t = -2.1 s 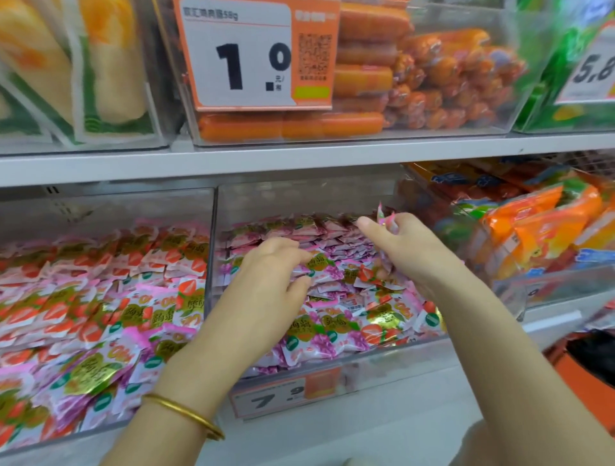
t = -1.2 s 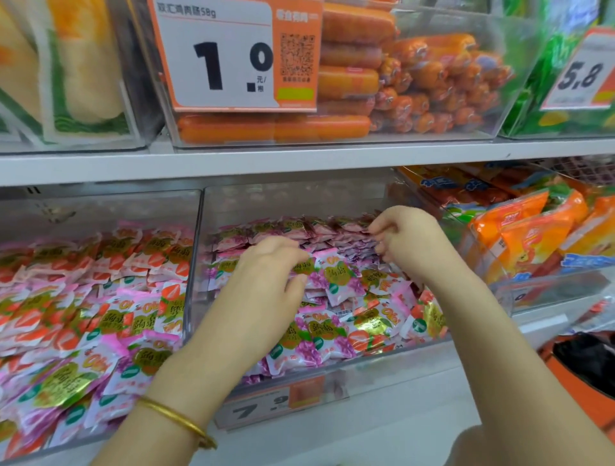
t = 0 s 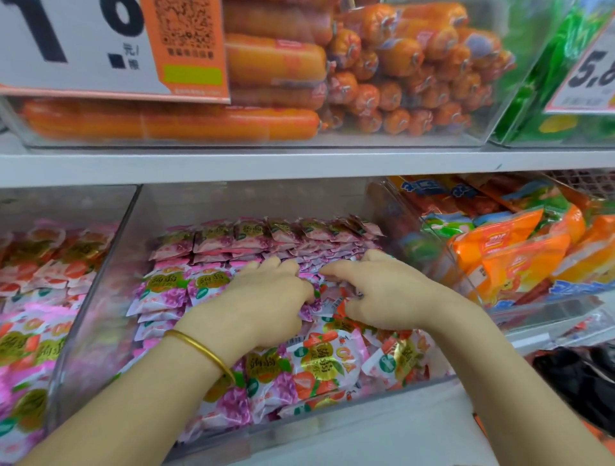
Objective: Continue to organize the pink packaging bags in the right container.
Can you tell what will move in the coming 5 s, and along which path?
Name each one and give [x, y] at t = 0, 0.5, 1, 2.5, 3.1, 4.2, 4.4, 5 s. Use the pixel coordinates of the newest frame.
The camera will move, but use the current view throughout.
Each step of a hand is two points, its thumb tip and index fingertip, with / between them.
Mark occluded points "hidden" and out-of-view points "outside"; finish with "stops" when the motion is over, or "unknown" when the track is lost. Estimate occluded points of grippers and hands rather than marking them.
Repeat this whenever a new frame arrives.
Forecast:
pink strawberry jelly packet: [338, 309] [338, 309] [344, 321] [98, 320] outside hidden hidden hidden
pink strawberry jelly packet: hidden hidden hidden [204, 308] outside [12, 352] [29, 351] hidden
left hand: [306, 304]/[323, 283] [304, 301]/[325, 278] [297, 295]/[306, 294] [192, 280]/[189, 298] outside outside/[21, 342] outside/[27, 330] [186, 326]/[239, 299]
right hand: [338, 298]/[311, 258] [355, 328]/[313, 277] [360, 319]/[334, 292] [194, 318]/[202, 293] [4, 285]/outside [60, 326]/[60, 337] [42, 300]/[34, 304] [361, 285]/[348, 278]

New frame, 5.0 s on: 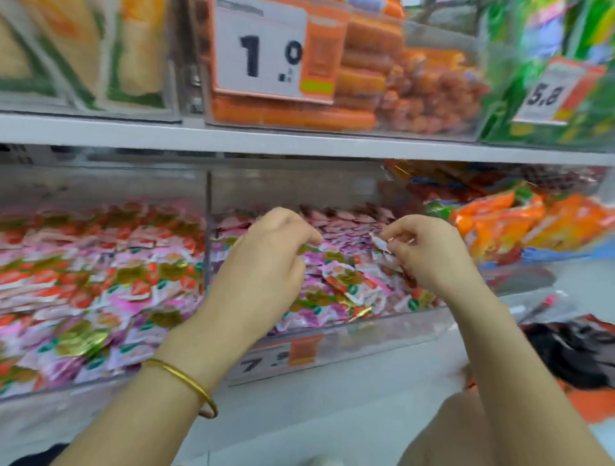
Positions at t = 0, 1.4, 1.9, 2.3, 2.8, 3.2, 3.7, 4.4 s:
bunch of pink strawberry jelly packets: [352, 283] [354, 242] [300, 233] [138, 253] [147, 241] [150, 217] [156, 216] [139, 227]
left hand: [286, 252]/[318, 238] [338, 246]/[336, 229] [299, 227]/[299, 226] [43, 234]/[61, 213] [84, 295]/[139, 274] [103, 282]/[161, 246] [129, 295]/[190, 278] [57, 269]/[118, 242]
right hand: [391, 240]/[381, 237] [368, 216]/[362, 217] [305, 219]/[285, 218] [126, 226]/[142, 224] [144, 225]/[164, 219] [161, 200]/[157, 183] [170, 214]/[162, 193] [165, 227]/[138, 210]

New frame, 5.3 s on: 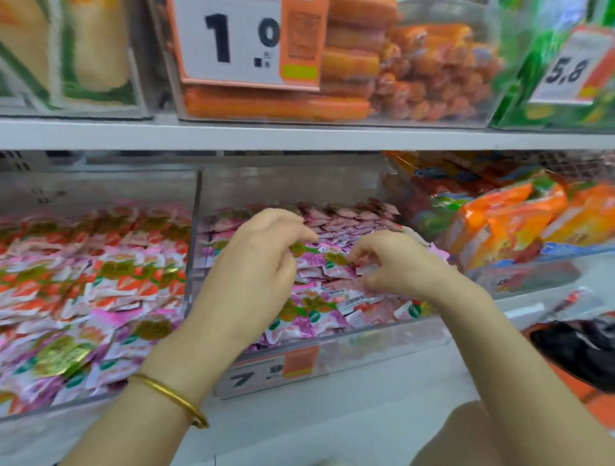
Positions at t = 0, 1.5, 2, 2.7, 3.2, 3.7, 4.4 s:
pink strawberry jelly packets with gold labels: hidden [330, 240] [255, 228] [101, 253] [133, 271] hidden hidden
left hand: [276, 249]/[314, 238] [331, 241]/[320, 219] [231, 216]/[219, 217] outside/[25, 239] [58, 296]/[103, 260] [86, 267]/[126, 234] [330, 253]/[348, 238]
right hand: [358, 280]/[352, 262] [340, 217]/[332, 239] [261, 228]/[251, 219] [77, 240]/[107, 219] [121, 252]/[141, 229] [147, 226]/[144, 213] [372, 303]/[391, 299]

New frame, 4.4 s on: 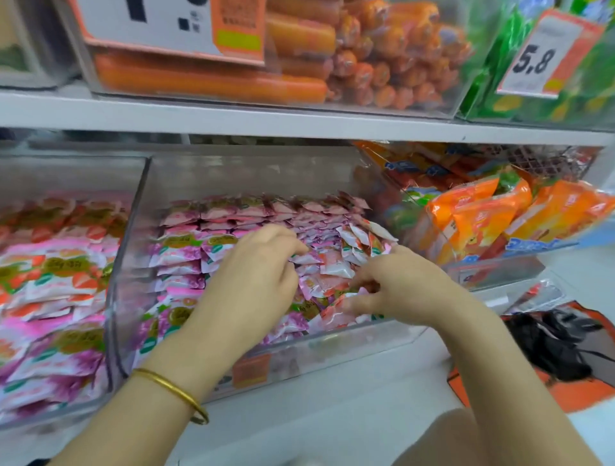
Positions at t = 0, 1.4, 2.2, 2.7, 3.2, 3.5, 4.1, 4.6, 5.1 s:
pink strawberry jelly packet: hidden [352, 244] outside outside outside [29, 231] [66, 273] hidden hidden
pink strawberry jelly packet: [344, 311] [383, 272] [26, 277] [19, 253] [78, 272] [78, 277] hidden hidden hidden
left hand: [288, 252]/[308, 234] [330, 268]/[348, 220] outside/[8, 228] outside outside [9, 221]/outside [55, 275]/[60, 241] [169, 225]/[196, 190] [298, 249]/[323, 233]
right hand: [334, 304]/[355, 299] [365, 244]/[360, 235] [143, 260]/[137, 225] [69, 235]/[50, 210] [122, 261]/[118, 246] [5, 225]/[29, 193] [94, 273]/[102, 250] [296, 243]/[283, 233] [361, 262]/[392, 250]

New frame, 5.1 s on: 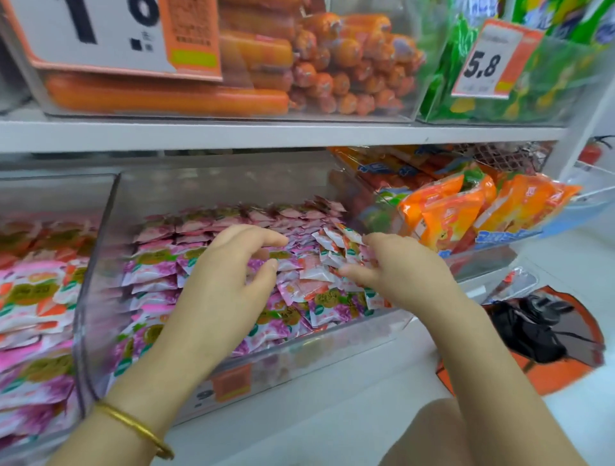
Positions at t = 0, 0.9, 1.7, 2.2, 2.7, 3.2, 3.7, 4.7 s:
pair of pink strawberry jelly packets: hidden [358, 232] [184, 249] outside [7, 266] outside hidden hidden
left hand: [273, 257]/[296, 239] [305, 254]/[320, 230] [195, 275]/[168, 225] outside outside outside outside [246, 257]/[269, 239]
right hand: [339, 265]/[369, 251] [358, 232]/[364, 223] [179, 231]/[181, 221] outside outside outside outside [339, 259]/[337, 242]

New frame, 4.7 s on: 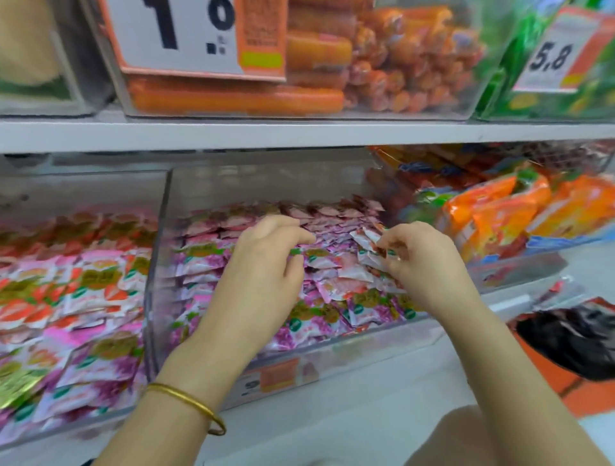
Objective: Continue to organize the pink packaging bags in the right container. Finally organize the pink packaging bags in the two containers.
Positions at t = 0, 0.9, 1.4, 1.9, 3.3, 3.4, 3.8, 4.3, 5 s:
pink strawberry jelly packet: [373, 246] [382, 244] [356, 233] [304, 250] outside outside outside hidden hidden
pink grape jelly packet: hidden hidden hidden hidden hidden hidden hidden [65, 375] [99, 354]
left hand: [292, 254]/[314, 237] [325, 249]/[345, 234] [339, 206]/[365, 221] [303, 260]/[294, 220] outside outside outside [37, 298]/[55, 288] [104, 351]/[117, 342]
right hand: [381, 259]/[379, 242] [380, 259]/[387, 221] [353, 244]/[348, 208] [303, 227]/[291, 220] outside outside outside [111, 281]/[79, 281] [192, 239]/[153, 238]

